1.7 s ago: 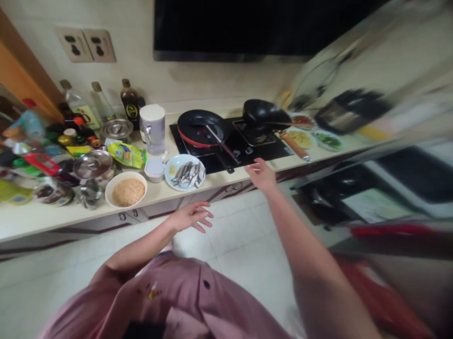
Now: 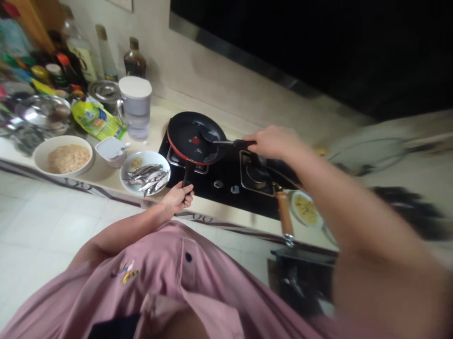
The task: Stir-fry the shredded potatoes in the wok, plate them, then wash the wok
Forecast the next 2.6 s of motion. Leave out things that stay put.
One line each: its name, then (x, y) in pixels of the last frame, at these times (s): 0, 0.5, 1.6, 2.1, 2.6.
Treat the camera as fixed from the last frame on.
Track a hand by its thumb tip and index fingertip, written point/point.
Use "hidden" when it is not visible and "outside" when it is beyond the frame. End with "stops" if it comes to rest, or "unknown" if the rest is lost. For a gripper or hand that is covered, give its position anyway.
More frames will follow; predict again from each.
metal spatula with dark red handle: (228, 142) (242, 147) (224, 138) (229, 142) (235, 147)
right hand: (249, 146)/(244, 141) (272, 142)/(259, 140) (245, 139)/(240, 139) unknown

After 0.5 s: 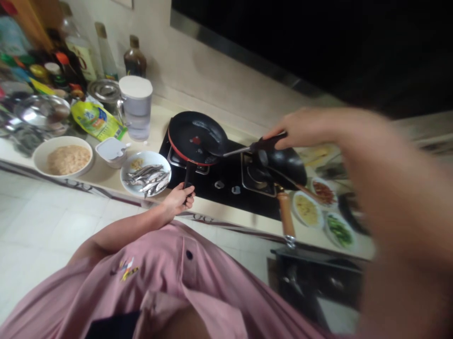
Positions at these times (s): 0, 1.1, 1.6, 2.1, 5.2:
metal spatula with dark red handle: (244, 149) (225, 139) (231, 143) (237, 149) (227, 141)
right hand: (275, 144)/(262, 142) (248, 140)/(242, 140) unknown

